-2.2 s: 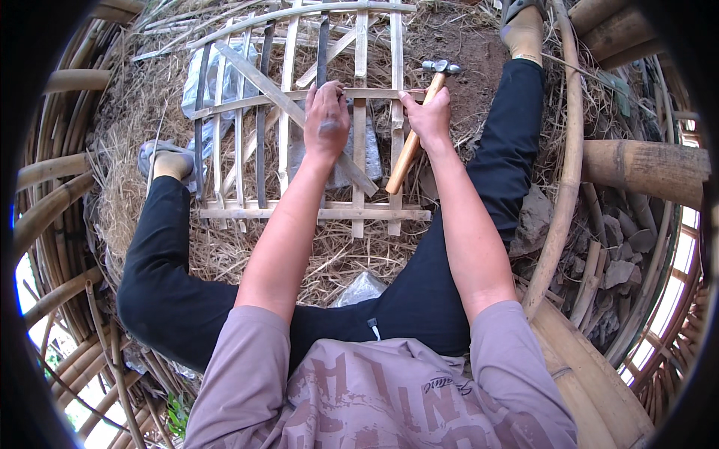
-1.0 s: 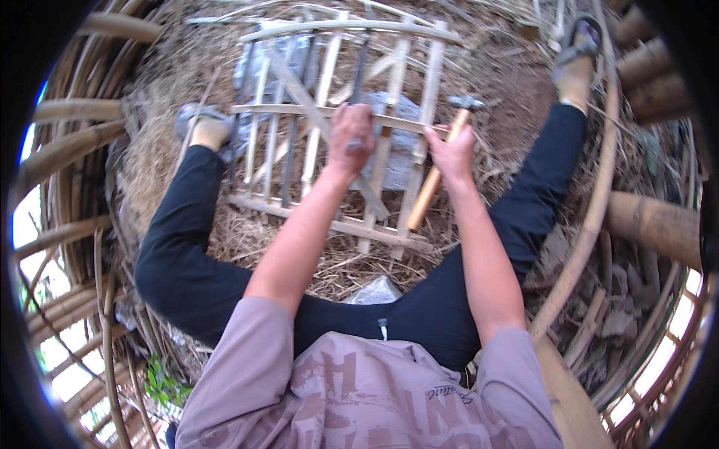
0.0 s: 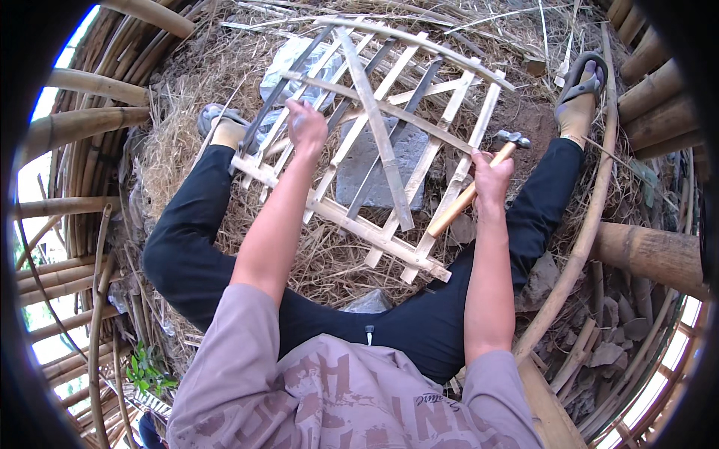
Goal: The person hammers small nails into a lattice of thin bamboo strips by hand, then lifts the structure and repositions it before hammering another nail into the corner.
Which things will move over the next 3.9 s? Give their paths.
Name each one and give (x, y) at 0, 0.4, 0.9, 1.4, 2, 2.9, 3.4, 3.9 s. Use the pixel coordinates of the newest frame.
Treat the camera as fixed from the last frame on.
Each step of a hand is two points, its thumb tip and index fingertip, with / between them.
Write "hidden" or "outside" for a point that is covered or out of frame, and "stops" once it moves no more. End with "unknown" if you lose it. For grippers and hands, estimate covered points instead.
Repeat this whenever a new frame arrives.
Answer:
ball-peen hammer with wooden handle: (479, 182) (437, 193) (416, 223) (402, 220) (407, 227) (411, 244) stops
bamboo strip lattice: (365, 132) (375, 105) (369, 128) (352, 120) (370, 108) (385, 119) stops
left hand: (303, 101)/(299, 104) (300, 38)/(293, 43) (319, 53)/(310, 55) (321, 56)/(315, 52) (346, 98)/(341, 100) (356, 106)/(351, 109) (364, 112)/(358, 109) (385, 136)/(381, 133)
right hand: (472, 150)/(488, 153) (440, 160)/(455, 165) (402, 195)/(423, 196) (396, 198)/(419, 196) (397, 198)/(417, 199) (400, 219)/(417, 221) stops

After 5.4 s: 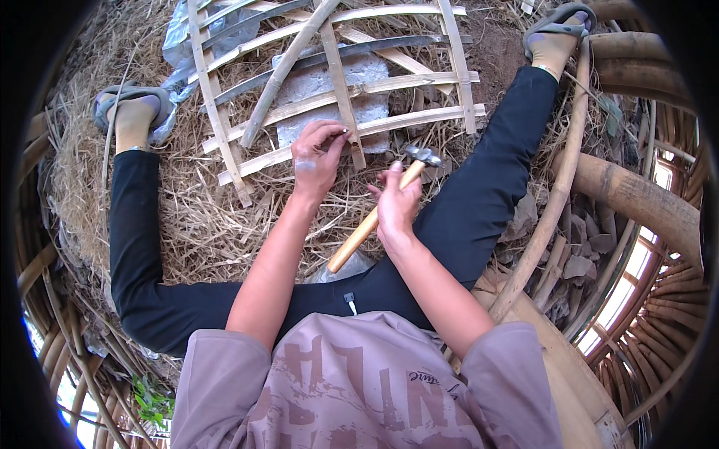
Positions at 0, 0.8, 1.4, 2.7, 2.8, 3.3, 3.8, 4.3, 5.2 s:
ball-peen hammer with wooden handle: (384, 204) (395, 153) (391, 153) (387, 149) (392, 153) (422, 151) (423, 151) (428, 139) (582, 336)
bamboo strip lattice: (335, 67) (338, 89) stops
left hand: (345, 135)/(344, 130) (344, 135)/(346, 126) (345, 135)/(346, 126) (345, 136)/(345, 127) (346, 135)/(345, 127) (345, 132)/(345, 126) (347, 133)/(347, 127) (352, 134)/(351, 129) (360, 135)/(359, 130)
right hand: (396, 163)/(395, 172) (368, 118)/(378, 131) (350, 124)/(378, 127) (344, 129)/(376, 127) (356, 121)/(382, 126) (421, 100)/(423, 121) (419, 101)/(423, 120) (424, 144)/(427, 112) (566, 349)/(561, 210)

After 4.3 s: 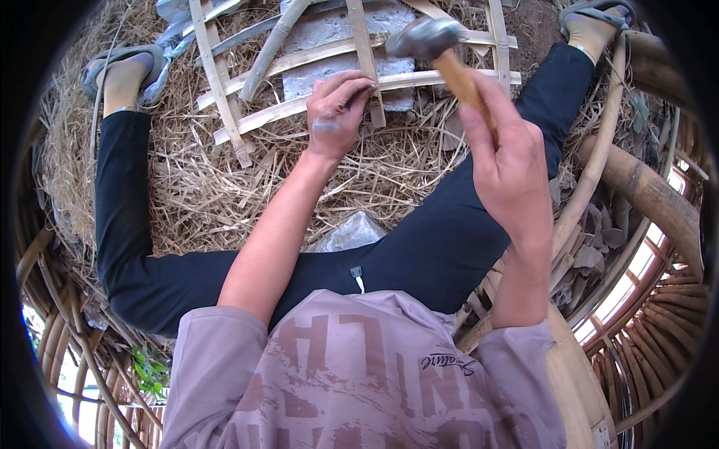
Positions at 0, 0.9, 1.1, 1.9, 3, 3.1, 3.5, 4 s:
ball-peen hammer with wooden handle: (472, 99) (658, 388) (561, 170) (421, 144) (412, 145) (427, 165) (424, 149) (441, 143)
left hand: (372, 88)/(372, 82) (382, 90)/(381, 85) (384, 92)/(383, 86) (380, 93)/(379, 86) (383, 95)/(383, 87) (384, 97)/(384, 89) (383, 94)/(382, 87) (397, 99)/(389, 72)
right hand: (467, 103)/(472, 67) (649, 408)/(676, 234) (550, 172)/(536, 131) (409, 147)/(415, 136) (404, 154)/(414, 143) (405, 154)/(416, 147) (408, 150)/(415, 146) (427, 141)/(431, 143)

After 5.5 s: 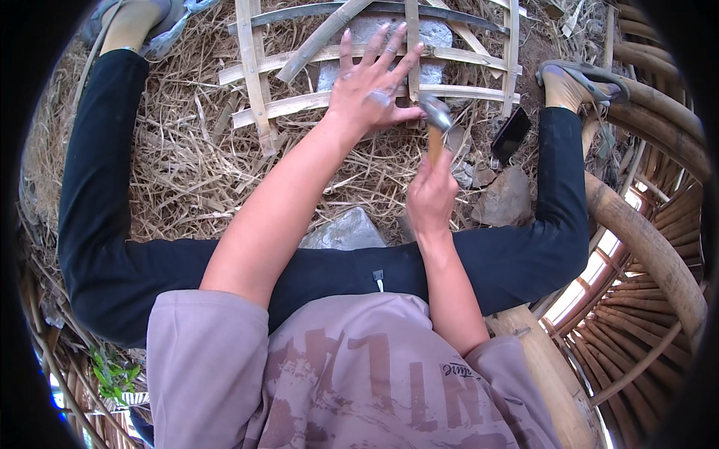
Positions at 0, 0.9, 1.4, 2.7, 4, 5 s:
ball-peen hammer with wooden handle: (435, 154) (452, 173) (462, 148) (439, 135) (439, 114) (443, 101)
bamboo strip lattice: (393, 36) (393, 36) (393, 36) (374, 40) (326, 20) (301, 26)
right hand: (427, 162)/(436, 154) (431, 161)/(442, 154) (448, 142)/(451, 141) (408, 119)/(432, 124) (410, 115)/(431, 119) (421, 76)/(439, 87)

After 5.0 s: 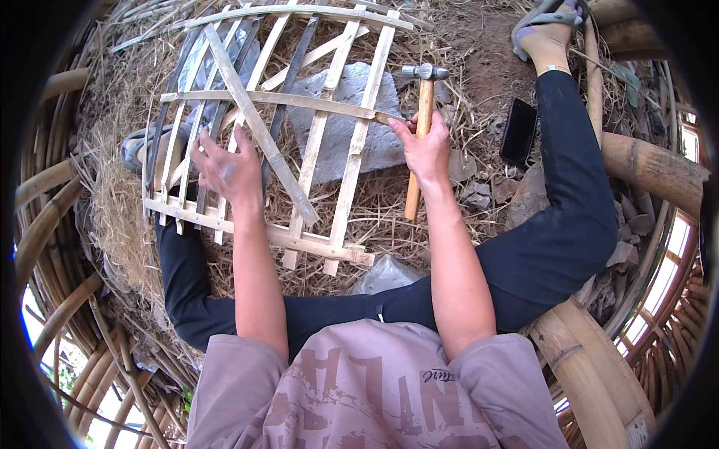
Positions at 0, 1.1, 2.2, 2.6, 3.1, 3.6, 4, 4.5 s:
ball-peen hammer with wooden handle: (421, 135) (425, 95) (414, 107) (417, 100) (423, 104) (423, 104) (411, 99) (430, 94)
bamboo strip lattice: (281, 123) (277, 96) stops
left hand: (248, 125)/(228, 130) (370, 73)/(358, 53) (376, 67)/(372, 63) (378, 66)/(373, 62) (375, 67)/(374, 61) (379, 65)/(374, 59) (376, 66)/(373, 61) (382, 68)/(375, 61)
right hand: (390, 122)/(412, 123) (398, 76)/(418, 78) (413, 111)/(419, 109) (408, 112)/(415, 102) (407, 113)/(417, 98) (404, 114)/(412, 94) (409, 112)/(414, 96) (417, 105)/(423, 88)

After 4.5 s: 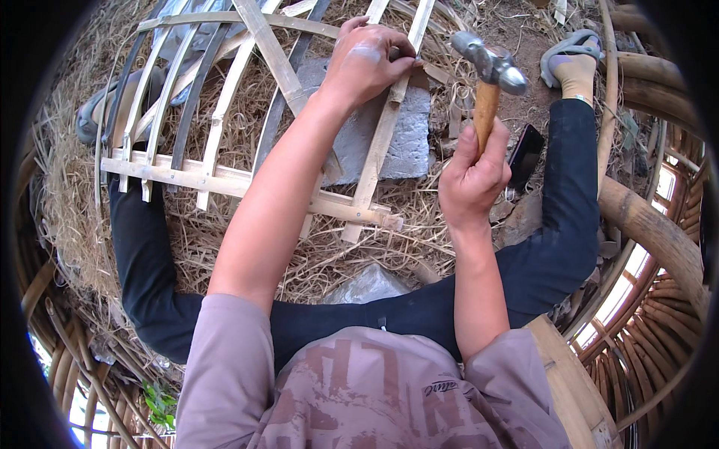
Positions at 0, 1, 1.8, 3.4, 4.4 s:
ball-peen hammer with wooden handle: (483, 118) (460, 116) (478, 134) (474, 127) (485, 90)
left hand: (418, 64)/(410, 54) (431, 80)/(398, 15) (428, 82)/(401, 19) (417, 80)/(402, 24) (411, 75)/(399, 23)
right hand: (466, 125)/(477, 108) (449, 128)/(457, 110) (448, 124)/(456, 108) (458, 121)/(486, 128) (485, 89)/(491, 89)

